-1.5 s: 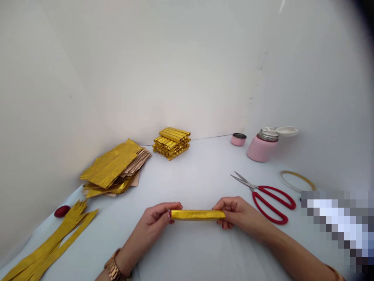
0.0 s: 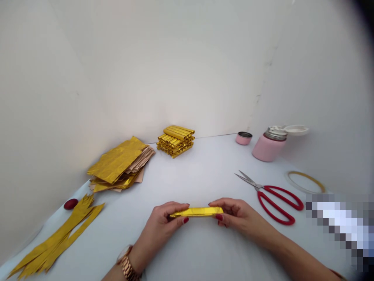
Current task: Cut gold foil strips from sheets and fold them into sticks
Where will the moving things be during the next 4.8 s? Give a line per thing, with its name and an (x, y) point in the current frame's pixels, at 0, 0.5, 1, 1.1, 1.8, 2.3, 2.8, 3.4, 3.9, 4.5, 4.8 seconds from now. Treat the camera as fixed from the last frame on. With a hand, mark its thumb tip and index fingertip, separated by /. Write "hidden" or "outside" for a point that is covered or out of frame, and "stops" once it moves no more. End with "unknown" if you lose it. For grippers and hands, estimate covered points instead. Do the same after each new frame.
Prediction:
folded gold foil stick: (198, 212) (199, 211) (200, 200) (199, 203) (197, 205) (197, 205) (197, 206) (196, 206) (198, 207) (199, 212) (199, 215)
left hand: (187, 217)/(192, 207) (186, 216)/(191, 205) (181, 206)/(175, 202) (180, 204)/(172, 200) (183, 204)/(185, 204) (176, 200)/(184, 209) (176, 200)/(176, 215) (178, 203)/(174, 210) (180, 206)/(181, 200) (186, 214)/(192, 212) (188, 218)/(194, 213)
right hand: (216, 214)/(207, 207) (217, 212)/(208, 207) (218, 205)/(211, 200) (217, 207)/(210, 201) (214, 211)/(206, 204) (216, 209)/(208, 204) (216, 210)/(208, 207) (215, 212)/(206, 207) (215, 212)/(207, 206) (213, 215)/(205, 210) (213, 218)/(205, 212)

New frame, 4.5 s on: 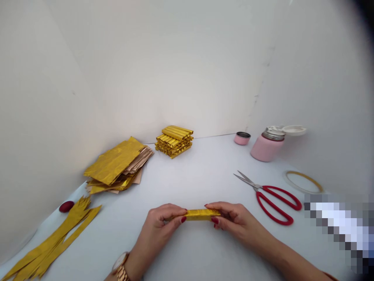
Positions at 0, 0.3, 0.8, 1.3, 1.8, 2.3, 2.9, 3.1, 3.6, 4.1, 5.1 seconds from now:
folded gold foil stick: (198, 214) (198, 217) (201, 217) (204, 217) (206, 220) (201, 221) (196, 217) (195, 213) (195, 210) (194, 205) (193, 202)
left hand: (184, 216)/(190, 214) (187, 220)/(193, 214) (187, 221)/(194, 216) (187, 222)/(194, 216) (192, 224)/(199, 221) (190, 221)/(198, 218) (183, 213)/(189, 214) (180, 207)/(183, 207) (181, 208)/(185, 205) (176, 201)/(179, 201) (175, 201)/(177, 195)
right hand: (212, 217)/(204, 211) (212, 219)/(203, 213) (211, 217)/(202, 212) (212, 218)/(203, 214) (208, 223)/(202, 219) (209, 219)/(205, 220) (211, 212)/(205, 215) (213, 207)/(206, 207) (213, 205)/(208, 205) (216, 201)/(214, 200) (217, 197)/(219, 204)

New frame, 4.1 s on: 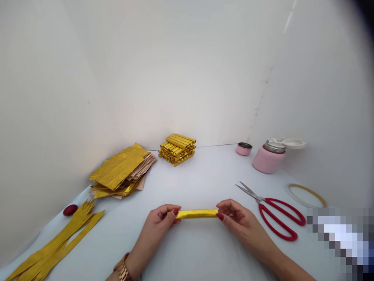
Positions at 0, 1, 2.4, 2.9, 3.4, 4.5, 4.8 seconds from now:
folded gold foil stick: (198, 214) (197, 210) hidden hidden (170, 141) hidden hidden
left hand: (180, 209)/(182, 209) (178, 209)/(180, 204) (175, 204)/(177, 209) (176, 205)/(178, 210) (176, 204)/(178, 211) (136, 175)/(134, 163) (128, 174)/(127, 170)

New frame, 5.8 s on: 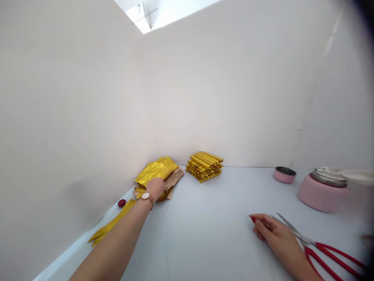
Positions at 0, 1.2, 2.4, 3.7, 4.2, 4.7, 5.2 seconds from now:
gold foil sheet with tan back: (157, 171) (223, 229) (217, 253) (214, 244) (215, 244) (216, 240) (217, 239)
left hand: (167, 181)/(165, 176) (202, 219)/(207, 214) (216, 260)/(212, 227) (208, 246)/(211, 227) (219, 280)/(218, 262) outside/(218, 275) (215, 271)/(216, 277)
right hand: (254, 220)/(250, 219) (243, 222)/(232, 216) (214, 248)/(211, 219) (221, 255)/(214, 227) (231, 242)/(225, 230) outside (229, 273)/outside

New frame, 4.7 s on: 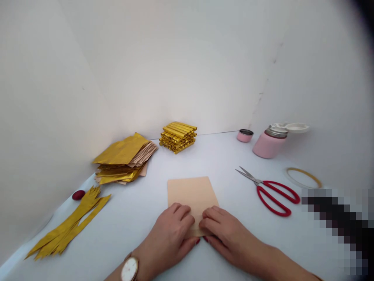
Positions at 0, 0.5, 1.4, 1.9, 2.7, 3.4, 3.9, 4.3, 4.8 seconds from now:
gold foil sheet with tan back: (193, 205) (193, 203) (193, 202) (194, 202) (194, 203) (190, 199) (181, 197) stops
left hand: (198, 239)/(196, 232) (193, 228)/(194, 233) (176, 225)/(174, 231) (189, 243)/(196, 232) (170, 250)/(180, 231) (195, 254)/(200, 221) (188, 251)/(194, 218) (161, 237)/(169, 212) (198, 242)/(203, 211)
right hand: (208, 235)/(203, 235) (205, 226)/(203, 233) (218, 220)/(225, 227) (204, 256)/(192, 231) (231, 246)/(213, 233) (220, 258)/(205, 228) (211, 254)/(197, 220) (216, 235)/(202, 217) (234, 209)/(224, 199)

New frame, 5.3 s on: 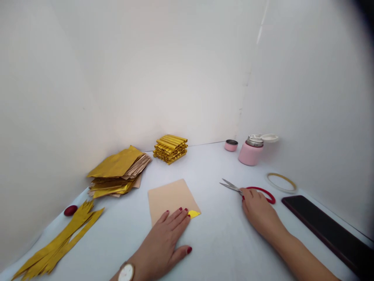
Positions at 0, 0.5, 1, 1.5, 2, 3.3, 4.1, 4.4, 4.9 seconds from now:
red-handled scissors: (248, 194) (234, 199) (233, 196) (222, 205) (220, 208) (226, 210) (216, 209) stops
right hand: (244, 198)/(240, 193) (229, 204)/(229, 198) (234, 202)/(232, 203) (226, 212)/(214, 205) (224, 216)/(212, 210) (233, 217)/(219, 212) (221, 218)/(208, 211) (222, 220)/(207, 213) (224, 220)/(210, 213)

